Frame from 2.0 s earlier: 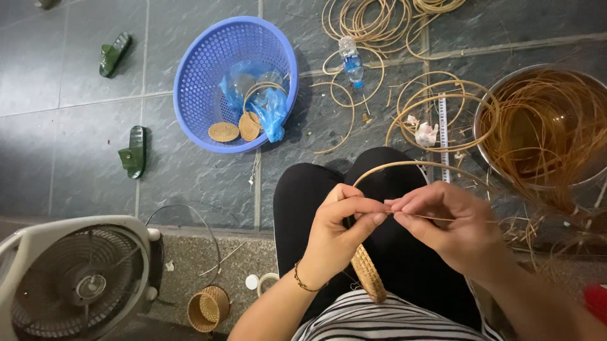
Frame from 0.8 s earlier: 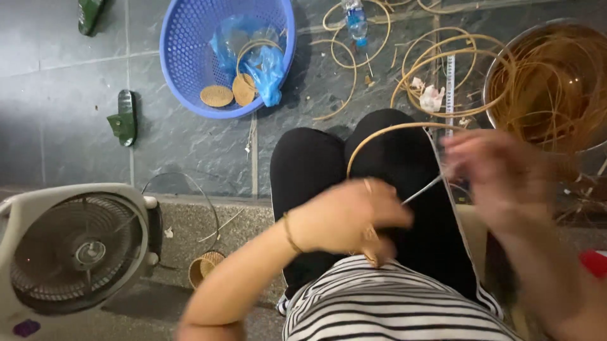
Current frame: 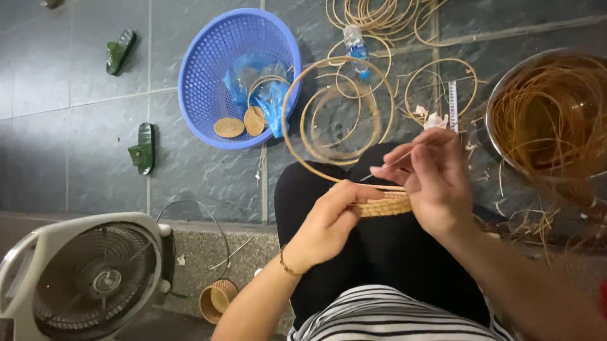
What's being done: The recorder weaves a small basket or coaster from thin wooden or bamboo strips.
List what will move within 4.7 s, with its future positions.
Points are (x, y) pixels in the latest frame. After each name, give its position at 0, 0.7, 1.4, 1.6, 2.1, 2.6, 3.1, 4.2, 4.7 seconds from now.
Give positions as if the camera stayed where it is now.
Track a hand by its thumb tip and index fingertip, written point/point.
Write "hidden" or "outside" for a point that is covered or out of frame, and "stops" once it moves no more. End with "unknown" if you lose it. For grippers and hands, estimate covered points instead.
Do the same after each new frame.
small woven rattan basket: (381, 202) (397, 205) (390, 210) (397, 210) (402, 223) (402, 210) (397, 210) (400, 212) (402, 217)
thin rattan weaving strip: (394, 162) (413, 177) (464, 201) (370, 222) (402, 202) (406, 174) (386, 248) (426, 230) (427, 249)
black binder clip: (414, 221) (425, 209) (427, 222) (427, 225) (428, 235) (430, 216) hidden hidden hidden
thick coiled rattan cane: (337, 114) (363, 100) (357, 106) (353, 109) (379, 102) (374, 103) (370, 105) (380, 93) (383, 95)
left hand: (359, 207)/(374, 199) (383, 199)/(391, 199) (396, 206)/(397, 202) (394, 207)/(399, 202) (389, 226)/(388, 223) (391, 207)/(391, 204) (397, 210)/(396, 208) (391, 232)/(401, 214) (391, 249)/(403, 218)
right hand: (425, 152)/(420, 141) (448, 164)/(441, 152) (414, 224)/(415, 208) (408, 242)/(397, 232) (410, 203)/(404, 202) (441, 179)/(434, 172) (421, 233)/(427, 220) (410, 187)/(401, 202) (406, 191)/(403, 211)

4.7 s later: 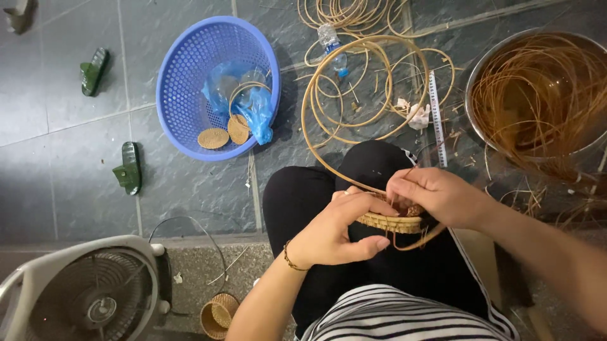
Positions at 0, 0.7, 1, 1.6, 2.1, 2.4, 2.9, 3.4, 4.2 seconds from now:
thin rattan weaving strip: (420, 242) (368, 260) (388, 187) (390, 177) (406, 183) (403, 185) (414, 262) (385, 263) (380, 176)
black binder clip: hidden (418, 230) (409, 233) (415, 220) (415, 229) (415, 235) (420, 224) (410, 235) (406, 222)
left hand: (383, 249)/(392, 216) (380, 225)/(380, 220) (370, 228)/(372, 223) (377, 213)/(381, 207) (378, 216)/(386, 202) (377, 224)/(384, 222) (381, 213)/(383, 208) (377, 227)/(385, 221) (376, 214)/(377, 211)
right hand: (395, 186)/(394, 206) (400, 202)/(386, 200) (398, 202)/(388, 201) (425, 196)/(427, 182) (409, 217)/(404, 209) (417, 171)/(406, 164) (393, 194)/(383, 194) (398, 209)/(382, 205) (447, 147)/(434, 154)

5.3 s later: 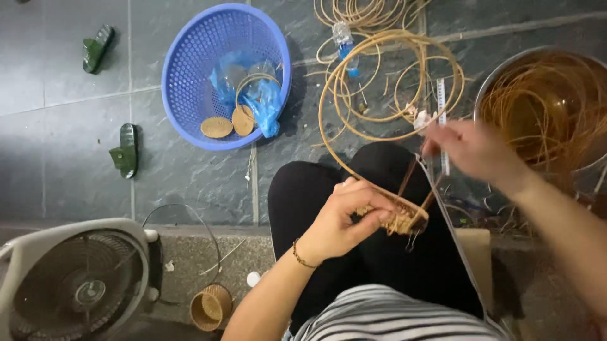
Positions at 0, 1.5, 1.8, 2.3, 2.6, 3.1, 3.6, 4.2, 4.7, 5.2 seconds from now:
small woven rattan basket: (395, 215) (391, 214) (392, 213) (394, 207) (396, 211) (393, 217) (395, 218) (383, 209) (384, 212) (383, 214)
thin rattan weaving strip: (408, 177) (377, 249) (384, 227) (400, 182) hidden hidden hidden hidden hidden hidden
black binder clip: (417, 226) (405, 227) (406, 220) (409, 209) (408, 212) (399, 210) (400, 220) (398, 184) (378, 193) (388, 191)
thick coiled rattan cane: (387, 83) (395, 86) (387, 93) (372, 103) (388, 95) (394, 96) (387, 97) (370, 91) (396, 91) (384, 93)
left hand: (386, 218)/(389, 214) (380, 221)/(388, 216) (387, 210)/(395, 208) (389, 204)/(389, 196) (401, 250)/(398, 203) (400, 223)/(381, 209) (383, 207)/(377, 198) (356, 201)/(356, 209) (354, 197)/(366, 187) (386, 239)/(380, 204)
right hand: (417, 180)/(404, 184) (429, 178)/(419, 173) (412, 181)/(399, 162) (412, 172)/(406, 167) (392, 184)/(393, 196) (383, 195)/(391, 212) (393, 201)/(386, 209) (402, 190)/(397, 177) (391, 195)/(378, 189) (400, 195)/(388, 187)

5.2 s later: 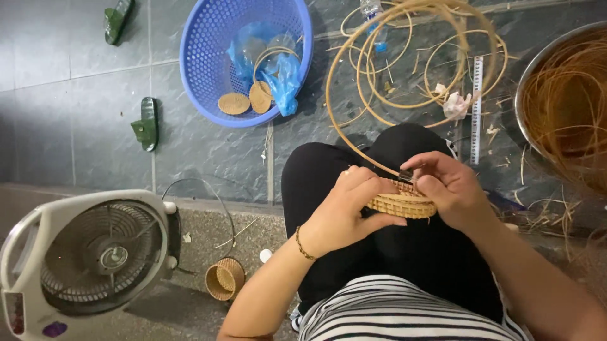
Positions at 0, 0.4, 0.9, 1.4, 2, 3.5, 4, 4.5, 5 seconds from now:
small woven rattan basket: (399, 201) (396, 199) (396, 198) (393, 195) (398, 197) (423, 204) (422, 206) (416, 214) (423, 202)
thin rattan weaving strip: hidden hidden hidden hidden hidden (430, 173) (435, 167) (424, 258) (422, 254)
black binder clip: (407, 175) (403, 178) (403, 177) (410, 184) (419, 194) hidden hidden hidden hidden
thick coiled rattan cane: (408, 66) (407, 67) (414, 68) (416, 68) (409, 68) (410, 72) (414, 69) (414, 73) (433, 55)
left hand: (401, 227)/(396, 190) (394, 226)/(390, 190) (391, 218)/(397, 188) (383, 211)/(390, 187) (392, 213)/(399, 188) (403, 197)/(404, 196) (405, 197)/(414, 194) (405, 209)/(413, 204) (397, 212)/(403, 206)
right hand: (420, 180)/(406, 171) (415, 185)/(403, 172) (411, 185)/(401, 171) (416, 169)/(406, 181) (415, 195)/(409, 179) (594, 172)/(583, 167) (464, 199)/(468, 185) (435, 215)/(427, 211) (451, 156)/(438, 155)

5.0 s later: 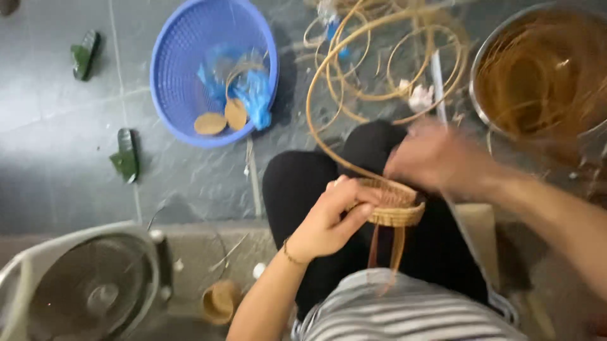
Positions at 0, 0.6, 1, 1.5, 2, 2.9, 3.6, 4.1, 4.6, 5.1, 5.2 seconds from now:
small woven rattan basket: (390, 204) (378, 207) (379, 208) (389, 210) (382, 218) (377, 210) (385, 209) (375, 210) (371, 211) (379, 214) (378, 212)
thin rattan weaving strip: (396, 254) (384, 176) (389, 175) (400, 167) (395, 172) (375, 171) (388, 176) (362, 252) (366, 165) (389, 181) (391, 173)
thick coiled rattan cane: (379, 66) (367, 80) (365, 83) (374, 79) (369, 79) (356, 85) (368, 82) (361, 82) (346, 86) (347, 86) (348, 93)
left hand: (367, 216)/(372, 210) (370, 203)/(374, 198) (371, 205)/(375, 200) (372, 218)/(381, 213) (367, 218)/(370, 213) (364, 203)/(369, 201) (365, 213)/(366, 207) (358, 214)/(360, 211) (359, 204)/(362, 199) (357, 210)/(366, 206) (356, 211)/(365, 205)
right hand: (410, 156)/(400, 157) (415, 222)/(415, 212) (416, 232)/(417, 221) (398, 175)/(384, 173) (384, 203)/(372, 196) (400, 220)/(401, 210) (391, 163)/(388, 172) (385, 195)/(372, 193) (393, 174)/(386, 163) (384, 187)/(382, 193) (383, 158)/(383, 173)

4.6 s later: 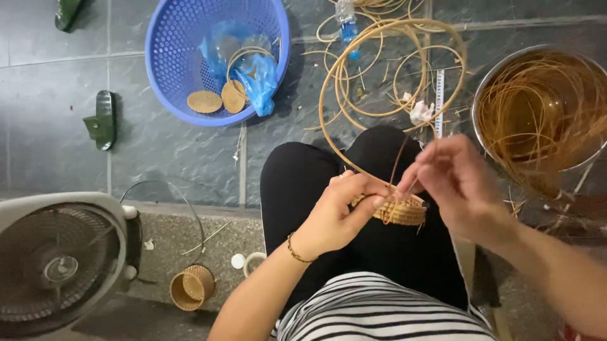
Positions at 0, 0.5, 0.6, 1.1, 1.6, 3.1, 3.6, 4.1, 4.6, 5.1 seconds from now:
thin rattan weaving strip: (398, 161) (408, 182) (410, 174) (389, 237) (405, 175) (376, 270) (380, 158) (401, 171) (419, 179) (392, 277)
thick coiled rattan cane: (391, 76) (391, 76) (390, 83) (390, 82) (397, 85) (396, 84) (390, 72) (393, 83) (397, 83) (402, 81)
left hand: (382, 200)/(387, 196) (379, 206)/(388, 202) (377, 207)/(387, 202) (381, 221)/(385, 212) (379, 217)/(387, 213) (381, 217)/(385, 213) (378, 200)/(383, 198) (384, 200)/(386, 196) (378, 202)/(385, 201) (380, 220)/(385, 220)
right hand: (426, 173)/(419, 162) (403, 187)/(397, 193) (405, 158)/(400, 173) (402, 201)/(398, 208) (443, 147)/(434, 149) (400, 212)/(384, 205) (455, 125)/(441, 124) (415, 229)/(420, 214) (411, 176)/(401, 180) (399, 217)/(385, 213)

